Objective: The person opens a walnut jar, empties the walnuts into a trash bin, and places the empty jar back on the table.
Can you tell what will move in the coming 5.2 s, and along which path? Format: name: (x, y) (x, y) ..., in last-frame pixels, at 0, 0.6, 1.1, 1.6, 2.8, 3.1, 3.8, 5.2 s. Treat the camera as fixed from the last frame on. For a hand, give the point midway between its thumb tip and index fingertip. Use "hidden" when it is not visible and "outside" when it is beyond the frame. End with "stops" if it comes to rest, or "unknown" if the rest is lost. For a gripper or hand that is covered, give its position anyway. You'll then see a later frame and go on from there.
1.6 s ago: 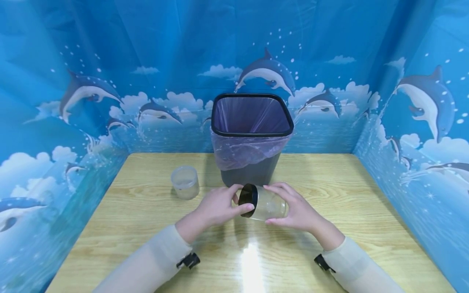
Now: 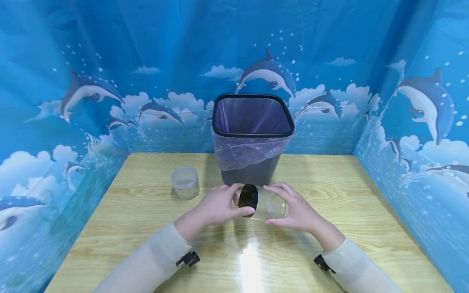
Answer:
clear plastic jar: (270, 203) (270, 204) (270, 204) (270, 205) (266, 209) (266, 209) (272, 206) (295, 191)
black jar lid: (248, 200) (248, 200) (249, 200) (251, 201) (254, 203) (258, 202) (266, 197) (293, 178)
left hand: (249, 198) (249, 197) (252, 199) (254, 200) (257, 202) (258, 201) (253, 195) (222, 178)
right hand: (264, 205) (264, 205) (265, 205) (265, 205) (264, 207) (266, 207) (273, 203) (299, 186)

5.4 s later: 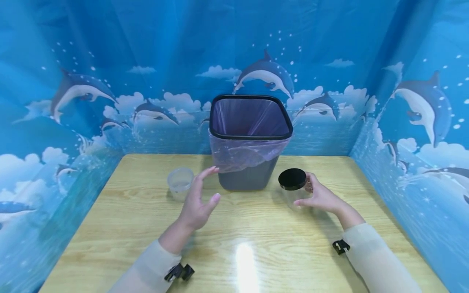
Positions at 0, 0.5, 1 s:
black jar lid: (292, 179) (297, 173) (304, 176)
left hand: (215, 180) (204, 180) (197, 181)

